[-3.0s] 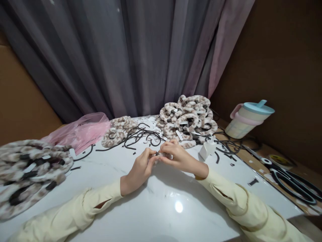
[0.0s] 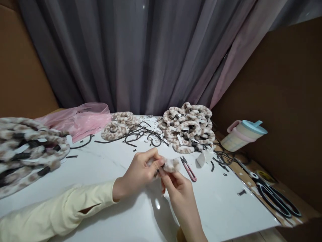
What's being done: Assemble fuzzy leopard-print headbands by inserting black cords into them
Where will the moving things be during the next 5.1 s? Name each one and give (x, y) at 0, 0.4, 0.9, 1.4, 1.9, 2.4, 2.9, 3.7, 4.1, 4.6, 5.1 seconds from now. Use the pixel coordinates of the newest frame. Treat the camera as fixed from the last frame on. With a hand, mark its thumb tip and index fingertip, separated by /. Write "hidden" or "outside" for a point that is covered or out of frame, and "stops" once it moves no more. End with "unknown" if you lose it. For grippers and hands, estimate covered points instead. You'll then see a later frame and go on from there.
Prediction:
fuzzy leopard-print headband: (167, 165) (167, 167) (166, 167) (162, 171) (166, 177) (165, 171) (168, 173) (164, 173) (163, 162) (159, 161) (156, 165)
black cord: (161, 168) (158, 180) (159, 182) (158, 179) (170, 175) (166, 160) (177, 169) (162, 168) (162, 158) (162, 157) (159, 155)
left hand: (165, 158)/(157, 167) (161, 170)/(163, 176) (163, 168)/(162, 174) (155, 165)/(157, 173) (162, 166)/(158, 174) (164, 161)/(164, 162) (161, 169)/(169, 172) (160, 185)/(158, 195) (166, 175)/(166, 168) (165, 162)/(160, 159) (159, 156)/(155, 154)
right hand: (161, 170)/(161, 181) (159, 177)/(158, 191) (162, 179)/(161, 194) (165, 183)/(166, 196) (183, 174)/(171, 176) (174, 159)/(170, 166) (165, 160)/(164, 167) (168, 180)/(167, 183) (165, 161)/(161, 164) (170, 157)/(163, 160) (161, 156)/(162, 165)

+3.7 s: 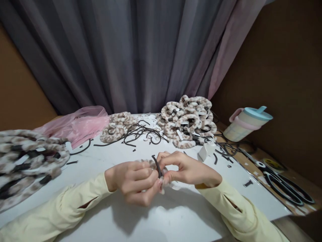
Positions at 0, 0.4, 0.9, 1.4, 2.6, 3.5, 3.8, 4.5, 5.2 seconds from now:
fuzzy leopard-print headband: (160, 172) (159, 161) (154, 160) (152, 164) (149, 159) (148, 169) (149, 175) (151, 176) (148, 158)
black cord: (158, 167) (157, 156) (158, 156) (155, 153) (151, 155) (153, 153) (153, 154) (156, 155) (150, 146)
left hand: (158, 184)/(156, 195) (162, 173)/(160, 167) (160, 161)/(154, 158) (155, 155)/(150, 153) (156, 143)/(148, 150) (153, 147)/(147, 154) (154, 147)/(150, 156) (159, 152)/(153, 157) (153, 140)/(147, 146)
right hand: (161, 180)/(164, 182) (160, 159)/(157, 162) (166, 154)/(158, 159) (157, 155)/(158, 163) (149, 151)/(149, 166) (158, 154)/(154, 157) (160, 151)/(156, 154) (159, 148)/(157, 155) (154, 154)/(153, 154)

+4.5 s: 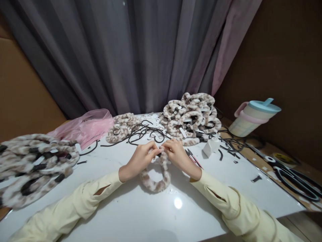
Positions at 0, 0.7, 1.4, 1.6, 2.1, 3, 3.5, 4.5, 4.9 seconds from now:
fuzzy leopard-print headband: (155, 173) (152, 156) (154, 154) (156, 153) (159, 150) (154, 148) (155, 155) stops
black cord: (159, 153) (154, 144) (156, 146) (157, 147) (153, 155) (158, 157) (155, 154) (158, 147) (162, 142)
left hand: (162, 149)/(156, 155) (156, 138)/(151, 144) (156, 139)/(152, 146) (156, 140)/(152, 148) (155, 148)/(156, 149) (152, 145)/(150, 152) (153, 148)/(151, 156) (154, 148)/(152, 155) (156, 150)/(155, 155)
right hand: (163, 146)/(161, 153) (157, 152)/(157, 153) (157, 149)/(157, 155) (158, 151)/(160, 156) (151, 155)/(156, 158) (156, 154)/(156, 161) (164, 154)/(158, 157) (156, 154)/(158, 154) (164, 151)/(160, 157)

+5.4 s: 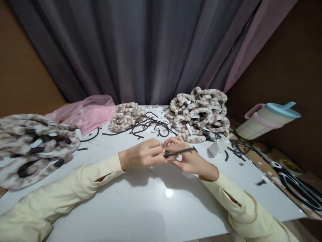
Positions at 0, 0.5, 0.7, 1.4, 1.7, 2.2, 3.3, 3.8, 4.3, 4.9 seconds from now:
fuzzy leopard-print headband: (164, 155) (166, 155) (166, 154) (166, 147) (163, 150) (161, 147) (174, 169) (172, 167) (167, 167) (153, 164)
black cord: (177, 153) (182, 157) (182, 158) (177, 142) (179, 141) (172, 160) (170, 150) (171, 152) (163, 161) (159, 168)
left hand: (165, 159)/(157, 163) (164, 156)/(163, 160) (163, 150)/(165, 155) (167, 148)/(161, 154) (167, 139)/(158, 147) (161, 141)/(157, 148) (170, 167)/(166, 173) (172, 173)/(170, 170) (167, 178)/(163, 176) (157, 197)/(160, 203)
right hand: (166, 156)/(165, 159) (165, 157)/(173, 165) (166, 154)/(173, 161) (171, 145)/(172, 148) (176, 140)/(175, 145) (171, 159)/(168, 166) (159, 151)/(166, 158) (164, 158)/(167, 162) (170, 166)/(168, 180) (162, 190)/(159, 183)

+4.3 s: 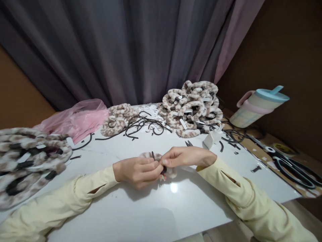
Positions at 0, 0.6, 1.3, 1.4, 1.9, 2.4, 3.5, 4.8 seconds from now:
fuzzy leopard-print headband: (160, 165) (146, 164) (144, 160) (144, 160) (145, 164) (145, 158) (148, 159) (143, 153)
black cord: (156, 160) (152, 167) (150, 168) (149, 167) (147, 165) (145, 163) (150, 150) (146, 157)
left hand: (160, 177)/(158, 175) (150, 198)/(155, 203) (141, 175)/(145, 178) (142, 175)/(145, 176) (141, 164)/(144, 171) (145, 150)/(145, 158) (146, 160)/(150, 163) (148, 151)/(144, 150)
right hand: (161, 165)/(162, 179) (157, 189)/(154, 183) (148, 172)/(151, 171) (149, 169)/(152, 173) (150, 165)/(148, 166) (149, 168)/(144, 167) (148, 154)/(156, 143) (153, 158)/(146, 151)

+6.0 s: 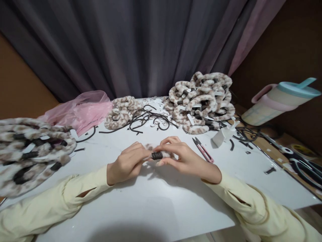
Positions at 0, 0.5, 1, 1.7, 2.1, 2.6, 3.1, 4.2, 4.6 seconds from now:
fuzzy leopard-print headband: (157, 153) (154, 155) (151, 161) (148, 169) (149, 173) (149, 176) (150, 173) (152, 170) (154, 170)
left hand: (146, 156)/(155, 158) (143, 154)/(154, 160) (151, 156)/(149, 168) (154, 148)/(146, 163) (155, 148)/(146, 162) (156, 148)/(145, 163) (157, 149)/(147, 162) (156, 154)/(152, 165) (155, 158)/(156, 165)
right hand: (156, 163)/(152, 153) (160, 158)/(153, 154) (165, 155)/(154, 155) (156, 165)/(157, 156) (158, 165)/(154, 159) (161, 161)/(154, 158) (166, 163)/(161, 165) (168, 151)/(160, 157) (160, 151)/(160, 154)

